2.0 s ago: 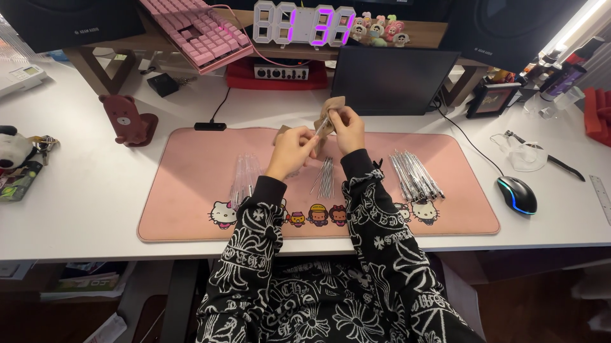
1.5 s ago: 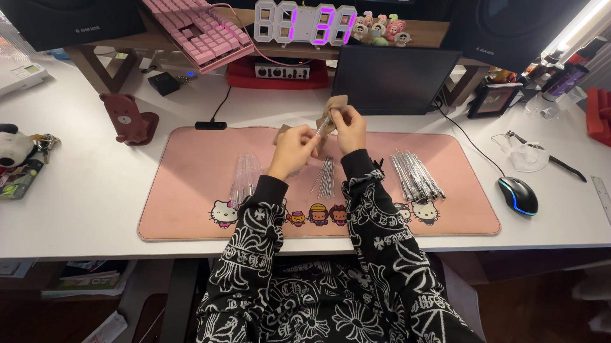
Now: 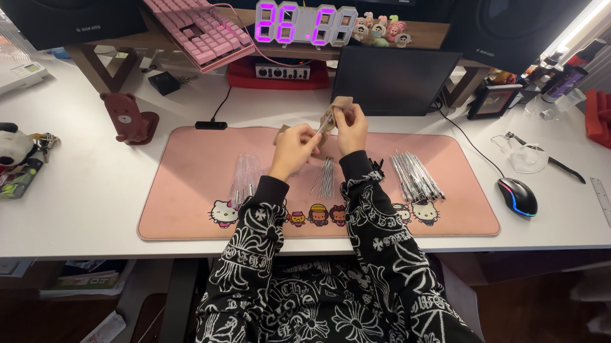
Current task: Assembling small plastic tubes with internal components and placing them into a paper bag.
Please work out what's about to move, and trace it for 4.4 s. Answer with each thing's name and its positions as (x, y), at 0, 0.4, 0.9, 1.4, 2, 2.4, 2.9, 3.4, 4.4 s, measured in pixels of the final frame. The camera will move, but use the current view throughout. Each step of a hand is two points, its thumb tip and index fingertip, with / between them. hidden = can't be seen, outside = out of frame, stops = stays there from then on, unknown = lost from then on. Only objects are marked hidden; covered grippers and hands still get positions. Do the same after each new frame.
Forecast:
clear plastic pen barrel: (319, 132) (319, 132) (319, 132) (317, 128) (285, 97) (298, 103) (315, 125) (264, 104) (268, 106)
brown printed paper bag: (330, 119) (330, 119) (330, 118) (328, 116) (299, 126) (304, 126) stops
left hand: (319, 137)/(319, 139) (318, 137)/(320, 139) (318, 136)/(321, 137) (319, 133)/(318, 136) (285, 108)/(291, 114) (290, 110)/(296, 112) (315, 127)/(316, 126) (265, 108)/(270, 110) (271, 113)/(278, 110)
right hand: (336, 106)/(338, 110) (335, 107)/(338, 112) (335, 106)/(337, 110) (331, 104)/(333, 106) (304, 109)/(303, 99) (308, 110)/(302, 102) (329, 109)/(325, 106) (309, 130)/(307, 121) (299, 152)/(304, 149)

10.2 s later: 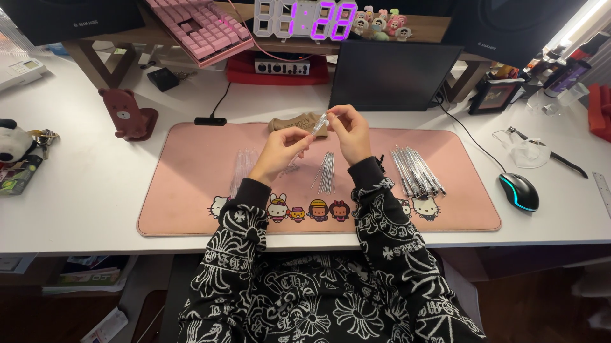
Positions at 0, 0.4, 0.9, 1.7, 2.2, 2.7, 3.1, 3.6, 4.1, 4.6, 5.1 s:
clear plastic pen barrel: (311, 136) (311, 136) (311, 136) (312, 136) (311, 136) (311, 136) (312, 136) (310, 139) (311, 139) (309, 141) (238, 131)
left hand: (314, 138)/(314, 137) (314, 138)/(315, 137) (314, 138)/(315, 137) (315, 138)/(316, 137) (314, 138)/(315, 137) (314, 138)/(314, 137) (314, 138)/(315, 137) (315, 139)/(316, 138) (315, 137)/(317, 137) (315, 144)/(315, 142) (244, 136)/(242, 133)
right hand: (329, 115)/(326, 112) (329, 115)/(326, 112) (329, 115)/(326, 112) (329, 116)/(326, 112) (329, 116)/(326, 113) (329, 115)/(326, 112) (329, 115)/(327, 108) (324, 117)/(321, 113) (323, 118)/(322, 113) (321, 120)/(319, 115) (362, 121)/(361, 114)

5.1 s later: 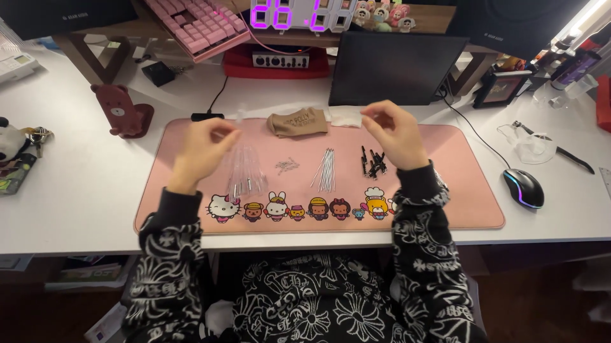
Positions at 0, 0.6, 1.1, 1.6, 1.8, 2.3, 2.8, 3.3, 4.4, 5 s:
clear plastic pen barrel: (235, 129) (204, 167) (205, 171) (206, 173) (207, 173) (207, 173) (208, 173) hidden (203, 183) (203, 183)
brown printed paper bag: (297, 122) (297, 122) (297, 122) (297, 122) (297, 122) (297, 122) (297, 122) (297, 122) (291, 125) (314, 110)
thin white pen refill: hidden hidden hidden hidden hidden hidden hidden (338, 152) (280, 93) (294, 94)
left hand: (241, 134)/(239, 130) (208, 170)/(198, 168) (209, 172)/(198, 173) (213, 174)/(199, 174) (213, 175)/(199, 175) (212, 176)/(200, 174) (210, 177)/(200, 173) (211, 156)/(194, 154) (281, 114)/(286, 114) (297, 112)/(297, 114)
right hand: (363, 118)/(362, 111) (354, 159)/(358, 159) (334, 164)/(345, 167) (337, 165)/(344, 167) (337, 163)/(344, 166) (334, 165)/(343, 166) (333, 166)/(341, 164) (336, 154)/(343, 157) (282, 130)/(288, 125) (320, 105)/(316, 102)

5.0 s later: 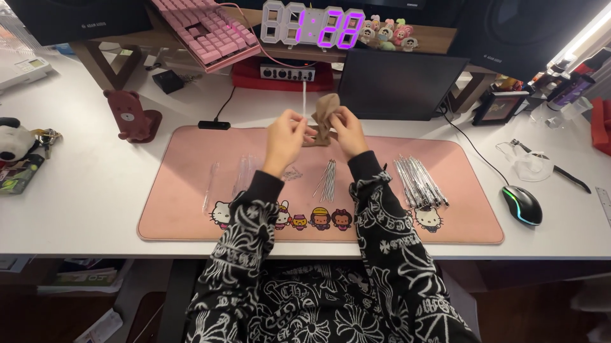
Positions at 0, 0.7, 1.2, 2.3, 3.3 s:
thin white pen refill: (305, 103) (322, 130) (323, 126) (321, 129) (326, 132)
left hand: (307, 120)/(306, 122) (322, 138)/(323, 139) (318, 137)/(320, 139) (320, 136)/(318, 136) (323, 137)/(325, 140)
right hand: (328, 114)/(324, 112) (323, 124)/(325, 127) (321, 125)/(326, 130) (324, 123)/(326, 125) (331, 118)/(331, 123)

